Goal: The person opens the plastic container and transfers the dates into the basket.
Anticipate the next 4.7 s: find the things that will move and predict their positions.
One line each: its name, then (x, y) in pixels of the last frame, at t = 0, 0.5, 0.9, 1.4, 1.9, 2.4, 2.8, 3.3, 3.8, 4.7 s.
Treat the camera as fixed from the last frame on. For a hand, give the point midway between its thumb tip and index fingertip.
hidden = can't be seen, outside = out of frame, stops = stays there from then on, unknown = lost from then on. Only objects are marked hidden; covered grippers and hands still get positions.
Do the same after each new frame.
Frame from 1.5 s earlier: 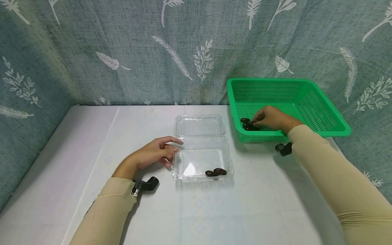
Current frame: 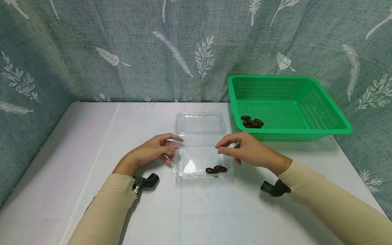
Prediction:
dark brown date: (220, 168) (220, 168) (220, 169) (220, 169) (219, 160) (227, 153) (239, 132) (253, 114) (255, 120) hidden
right hand: (212, 150) (211, 162) (211, 167) (211, 169) (213, 162) (221, 154) (233, 132) (246, 114) (245, 116) (219, 137)

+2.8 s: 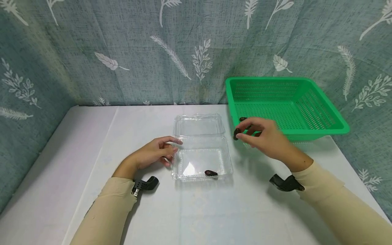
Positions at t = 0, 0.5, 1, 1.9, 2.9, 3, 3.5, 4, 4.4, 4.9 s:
dark brown date: (236, 133) (250, 116) (252, 121) hidden hidden hidden hidden hidden hidden hidden
dark brown date: (211, 173) (211, 173) (211, 173) (211, 173) (210, 173) (210, 173) (209, 172) (205, 163) (214, 133) (246, 109)
right hand: (231, 134) (244, 115) (242, 117) (217, 138) (200, 172) (202, 173) (204, 174) (200, 162) (210, 132) (239, 108)

